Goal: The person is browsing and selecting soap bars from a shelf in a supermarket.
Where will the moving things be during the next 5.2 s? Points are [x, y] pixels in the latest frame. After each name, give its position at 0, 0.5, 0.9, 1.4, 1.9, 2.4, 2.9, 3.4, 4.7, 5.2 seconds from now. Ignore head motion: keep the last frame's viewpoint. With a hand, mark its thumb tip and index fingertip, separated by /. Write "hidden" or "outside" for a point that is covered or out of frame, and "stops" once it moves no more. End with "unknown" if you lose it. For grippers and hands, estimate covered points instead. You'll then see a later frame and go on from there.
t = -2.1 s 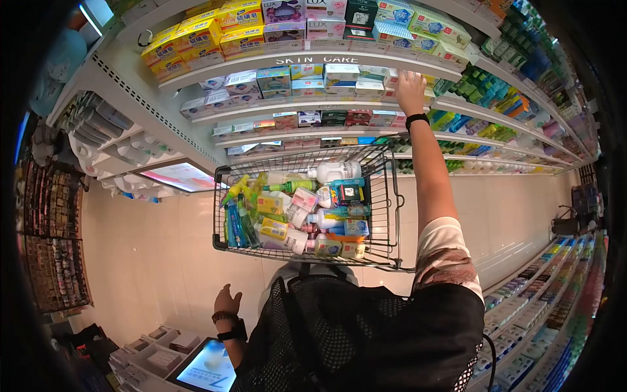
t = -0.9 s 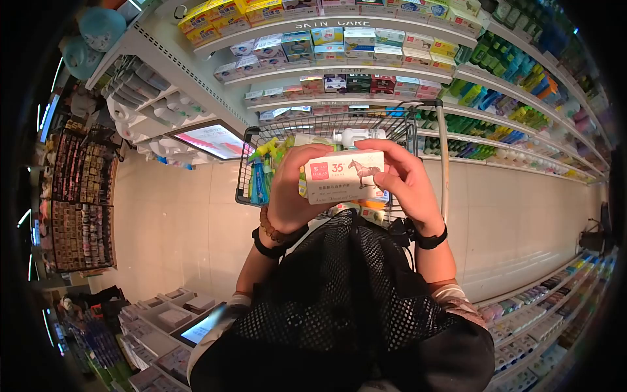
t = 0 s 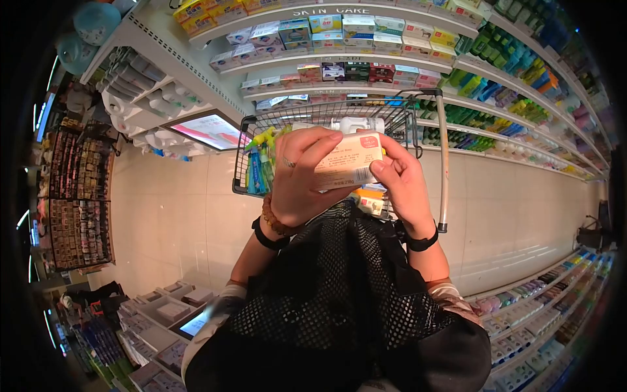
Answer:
cream soap box with horse picture: [348, 162] [351, 162] [353, 160] [346, 155] [334, 160] [312, 129] [318, 125] stops
white and green soap box: [388, 42] [388, 42] [388, 42] [388, 42] [388, 42] [388, 42] [388, 42] [386, 41] [327, 172] [329, 166]
left hand: [352, 181]/[338, 137] [354, 190]/[314, 153] [355, 189]/[321, 156] [343, 185]/[321, 167] [270, 218]/[262, 208] [250, 243]/[242, 238] [248, 221]/[240, 214] [261, 236]/[253, 233] [330, 184]/[301, 143] [333, 193]/[291, 162]
right hand: [374, 161]/[367, 131] [387, 158]/[370, 135] [387, 158]/[372, 135] [375, 152]/[366, 133] [330, 150]/[340, 142] [321, 129]/[319, 120] [373, 61]/[373, 53] [389, 41]/[386, 32] [361, 168]/[355, 125] [369, 161]/[360, 122]

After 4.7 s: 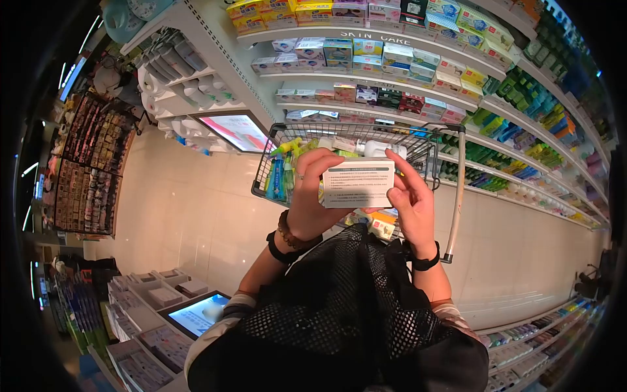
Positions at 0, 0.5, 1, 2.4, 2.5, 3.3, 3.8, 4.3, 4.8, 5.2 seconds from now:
white and green soap box: [359, 184] [363, 179] [365, 180] [360, 191] [364, 190] [377, 164] [329, 169] [326, 154] stops
white and blue soap box: [397, 54] [397, 54] [397, 54] [397, 54] [397, 54] [397, 54] [397, 54] [397, 54] [391, 55] [346, 115]
left hand: [357, 197]/[340, 155] [358, 205]/[330, 170] [358, 205]/[338, 170] [359, 214]/[338, 176] [361, 214]/[335, 176] [260, 175]/[235, 152] [244, 214]/[227, 192] [240, 196]/[233, 179] [243, 196]/[236, 181] [300, 165]/[289, 128]
right hand: [389, 185]/[388, 146] [397, 180]/[393, 145] [401, 182]/[399, 145] [387, 182]/[377, 157] [387, 179]/[375, 156] [386, 166]/[388, 168] [334, 166]/[338, 168] [364, 112]/[367, 101] [396, 60]/[398, 47] [344, 119]/[345, 112]

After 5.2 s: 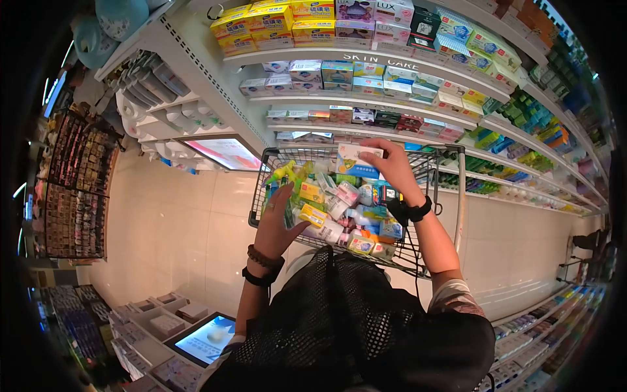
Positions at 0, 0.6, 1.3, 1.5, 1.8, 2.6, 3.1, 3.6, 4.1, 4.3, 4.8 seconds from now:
white and blue soap box: [359, 162] [374, 230] [392, 240] [391, 242] [394, 245] [367, 198] [322, 168] [324, 174] stops
yellow soap box: [369, 71] [369, 71] [369, 71] [369, 71] [369, 71] [369, 71] [369, 71] [363, 71] [353, 87] [311, 165] [276, 215]
left hand: [310, 215]/[297, 178] [368, 252]/[359, 207] [387, 256]/[384, 220] [391, 263]/[382, 243] [390, 265]/[380, 245] [268, 245]/[258, 225] [238, 249]/[229, 239] [239, 237]/[232, 226] [245, 230]/[241, 216] [274, 213]/[267, 183] [287, 230]/[258, 189]
right hand: [355, 166]/[355, 156] [403, 220]/[397, 197] [426, 239]/[407, 208] [424, 243]/[404, 214] [429, 250]/[412, 215] [374, 189]/[367, 198] [342, 162]/[348, 158] [365, 87]/[364, 74] [361, 110]/[358, 95] [312, 170]/[313, 157] [309, 205]/[310, 186]

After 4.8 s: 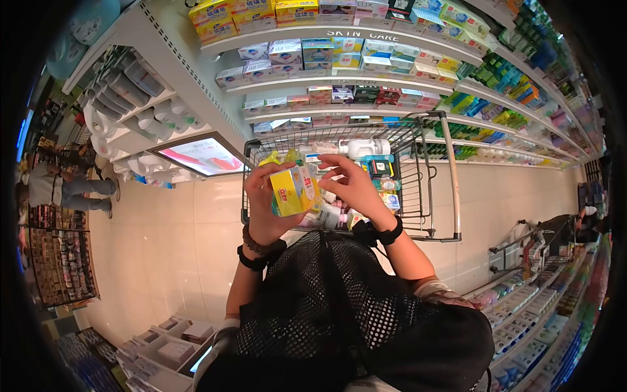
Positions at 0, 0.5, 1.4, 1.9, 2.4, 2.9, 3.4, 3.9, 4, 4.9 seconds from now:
yellow soap box: [294, 190] [318, 201] [322, 208] [317, 202] [331, 182] [287, 151] stops
shiny blue soap box: [317, 50] [317, 50] [317, 50] [317, 50] [317, 50] [317, 50] [317, 51] [296, 159] [297, 187] [312, 203]
left hand: [308, 206]/[272, 163] [326, 220]/[292, 185] [327, 233]/[290, 207] [321, 229]/[288, 218] [268, 237]/[258, 226] [246, 257]/[234, 252] [250, 247]/[239, 241] [288, 199]/[259, 157] [301, 202]/[279, 157] [322, 218]/[297, 186]
right hand: [323, 177]/[319, 158] [354, 191]/[325, 183] [356, 198]/[327, 181] [349, 194]/[315, 183] [322, 196]/[328, 169] [293, 153]/[289, 145] [320, 50]/[313, 37] [295, 163]/[292, 150] [299, 179]/[292, 165] [337, 180]/[315, 168]

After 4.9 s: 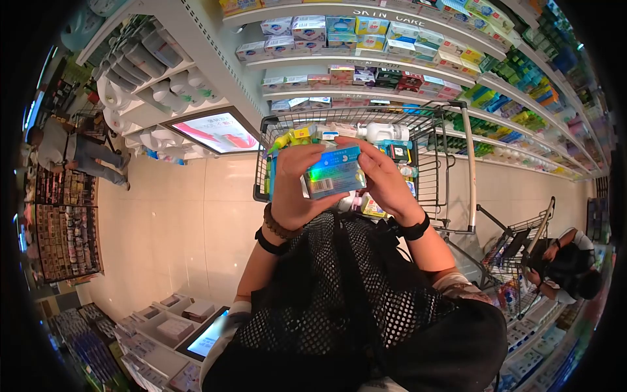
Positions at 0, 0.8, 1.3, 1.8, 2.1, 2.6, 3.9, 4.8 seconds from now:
shiny blue soap box: [335, 172] [337, 173] [320, 170] [296, 192] stops
white and purple Safeguard soap box: [309, 28] [309, 28] [309, 28] [309, 28] [309, 28] [293, 68] [316, 187] [314, 166]
left hand: [341, 193]/[320, 154] [337, 196]/[311, 174] [247, 185]/[243, 182] [236, 210]/[234, 207] [239, 202]/[236, 199] [266, 186]/[255, 165] [319, 211]/[285, 188] [244, 236]/[236, 230]
right hand: [362, 152]/[339, 139] [364, 153]/[346, 140] [314, 178]/[312, 163] [302, 187]/[295, 187] [307, 43]/[307, 26] [298, 78]/[297, 66] [347, 180]/[334, 153] [313, 172]/[308, 159]

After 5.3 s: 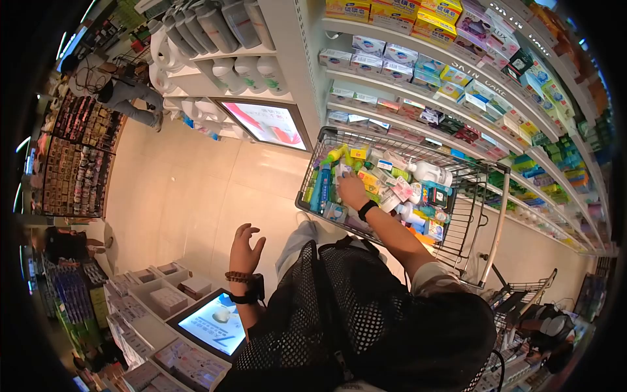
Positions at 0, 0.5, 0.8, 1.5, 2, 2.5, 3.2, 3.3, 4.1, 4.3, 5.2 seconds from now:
white Safeguard soap box: [335, 59] [335, 59] [333, 56] [321, 180] [360, 210] [391, 228] [382, 182] [365, 187] [317, 183] stops
white and pink Safeguard soap box: hidden hidden hidden [372, 46] [372, 46] [372, 46] [372, 46] [372, 46] [372, 46] [372, 46] [334, 140]
left hand: [261, 235]/[255, 227] [213, 198]/[209, 191] unknown
right hand: [342, 178]/[341, 172] [332, 62]/[336, 51] [338, 61]/[339, 50] [328, 167]/[324, 156] [374, 213]/[366, 190] [423, 225]/[411, 199] [378, 187]/[381, 176] [357, 196]/[358, 183] [342, 157]/[340, 152] [370, 118]/[372, 108] [335, 158]/[339, 145]

